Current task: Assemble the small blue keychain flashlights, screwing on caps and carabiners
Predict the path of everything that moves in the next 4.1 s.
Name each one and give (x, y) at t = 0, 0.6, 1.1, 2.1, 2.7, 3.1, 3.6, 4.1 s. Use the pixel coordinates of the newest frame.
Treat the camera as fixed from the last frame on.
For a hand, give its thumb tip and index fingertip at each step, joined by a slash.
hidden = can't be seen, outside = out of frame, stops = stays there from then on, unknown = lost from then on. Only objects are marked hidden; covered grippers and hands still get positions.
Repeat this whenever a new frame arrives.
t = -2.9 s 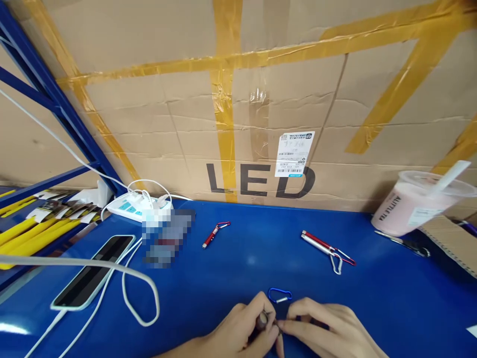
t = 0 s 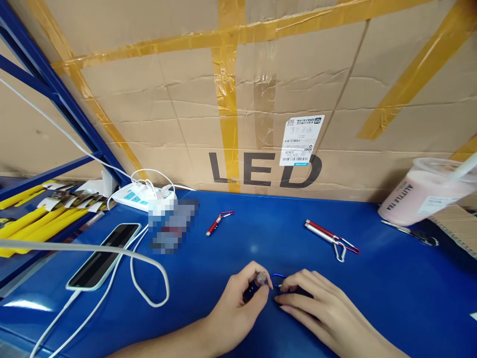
blue flashlight body: (255, 284) (262, 284) (259, 278) (266, 288) (273, 297) (277, 309) (279, 316) (278, 303)
flashlight end cap with metal ring: (278, 290) hidden hidden (284, 285) (286, 298) (290, 312) (289, 317) (287, 305)
left hand: (271, 281)/(271, 291) (271, 278)/(276, 288) (265, 272)/(273, 280) (274, 289)/(282, 289) (276, 300)/(284, 301) (278, 311)/(292, 315) (279, 310)/(281, 327) (276, 302)/(289, 303)
right hand: (290, 303)/(279, 306) (293, 295)/(283, 297) (295, 292)/(289, 296) (298, 283)/(289, 291) (286, 295)/(287, 303) (285, 310)/(291, 312) (288, 315)/(293, 324) (284, 302)/(293, 315)

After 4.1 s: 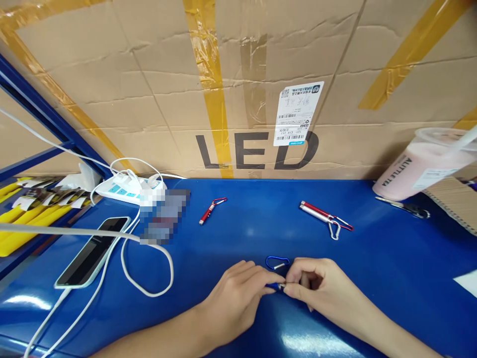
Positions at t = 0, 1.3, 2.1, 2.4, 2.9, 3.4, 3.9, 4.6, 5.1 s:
blue flashlight body: (273, 286) (269, 288) (270, 297) (270, 298) (270, 297) (270, 288) (270, 289) (273, 300) (271, 286)
flashlight end cap with metal ring: (282, 286) (282, 289) (283, 296) (282, 295) (283, 295) (282, 291) stops
left hand: (271, 286)/(284, 285) (271, 289)/(279, 294) (272, 296)/(276, 305) (272, 296)/(275, 307) (272, 299)/(283, 299) (274, 290)/(281, 290) (274, 293)/(283, 293) (274, 299)/(278, 309) (274, 291)/(284, 283)
right hand: (280, 284)/(289, 295) (293, 284)/(286, 288) (282, 289)/(285, 298) (281, 288)/(284, 297) (281, 291)/(285, 298) (279, 289)/(286, 294) (277, 291)/(286, 292) (278, 292)/(296, 325) (277, 287)/(295, 317)

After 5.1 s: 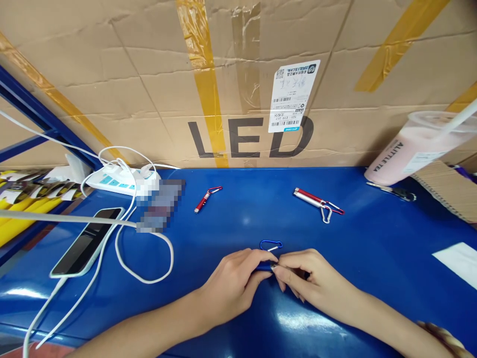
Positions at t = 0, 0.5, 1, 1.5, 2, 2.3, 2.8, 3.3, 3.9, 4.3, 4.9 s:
blue flashlight body: (264, 266) (266, 264) (262, 268) (260, 270) (256, 269) (257, 272) (262, 271) (265, 278) stops
flashlight end cap with metal ring: (274, 267) (274, 262) (271, 266) (269, 265) (267, 263) (269, 268) (271, 272) (278, 278) stops
left hand: (267, 271)/(276, 263) (271, 273)/(278, 259) (271, 273)/(276, 266) (272, 273)/(277, 277) (270, 270)/(272, 274) (272, 273)/(273, 283) (271, 274)/(277, 279) (270, 281)/(270, 287) (266, 275)/(268, 282) (268, 278)/(271, 281) (270, 278)/(271, 283)
right hand: (269, 266)/(286, 292) (268, 265)/(282, 289) (264, 270)/(281, 290) (261, 276)/(282, 295) (270, 263)/(271, 261) (272, 268)/(272, 267) (274, 268)/(269, 273) (273, 277)/(279, 278) stops

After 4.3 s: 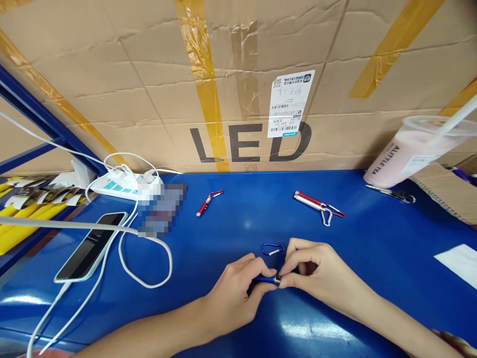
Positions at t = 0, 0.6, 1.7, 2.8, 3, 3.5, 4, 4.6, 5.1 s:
flashlight end cap with metal ring: (277, 280) (279, 280) (280, 275) (277, 274) (277, 271) (281, 273) (279, 274) (276, 275) (276, 270)
left hand: (270, 281)/(272, 284) (271, 281)/(273, 286) (271, 279)/(280, 277) (268, 273)/(278, 271) (269, 273)/(278, 267) (272, 278)/(281, 270) (270, 279)/(281, 269) (268, 278)/(276, 275) (269, 275)/(282, 260)
right hand: (275, 280)/(279, 282) (274, 279)/(279, 280) (275, 273)/(282, 276) (273, 270)/(281, 278) (276, 266)/(282, 275) (275, 271)/(283, 275) (275, 273)/(281, 276) (280, 271)/(282, 283) (275, 269)/(287, 295)

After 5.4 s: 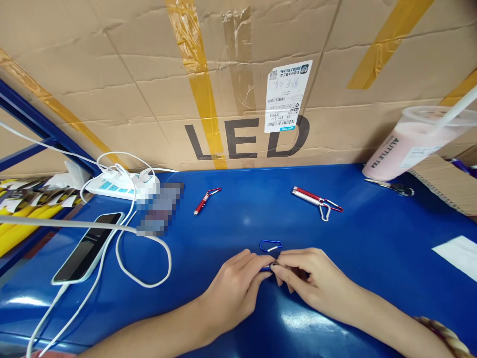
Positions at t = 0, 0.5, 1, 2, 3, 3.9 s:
blue flashlight body: (265, 268) (261, 258) (262, 263) (264, 264) (263, 266) (265, 279)
flashlight end cap with metal ring: (274, 265) (269, 257) (271, 263) (271, 263) (272, 266) (276, 279)
left hand: (264, 268)/(277, 264) (262, 261)/(272, 261) (265, 265)/(274, 266) (265, 265)/(275, 264) (263, 267)/(274, 265) (265, 278)/(268, 285)
right hand: (272, 263)/(284, 287) (276, 263)/(274, 253) (278, 264)/(273, 259) (280, 261)/(274, 262) (278, 262)/(274, 264) (276, 270)/(280, 286)

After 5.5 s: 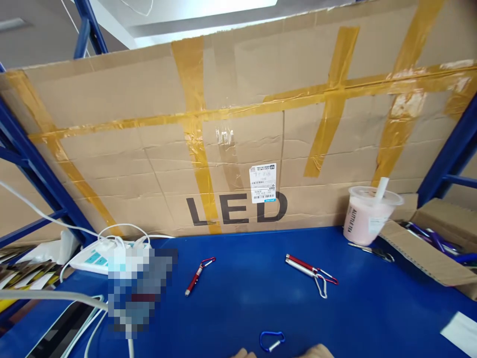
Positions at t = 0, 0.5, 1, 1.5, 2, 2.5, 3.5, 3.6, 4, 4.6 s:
blue flashlight body: hidden hidden outside (258, 356) outside outside outside outside outside outside
flashlight end cap with metal ring: hidden hidden outside (265, 356) outside outside outside outside outside outside

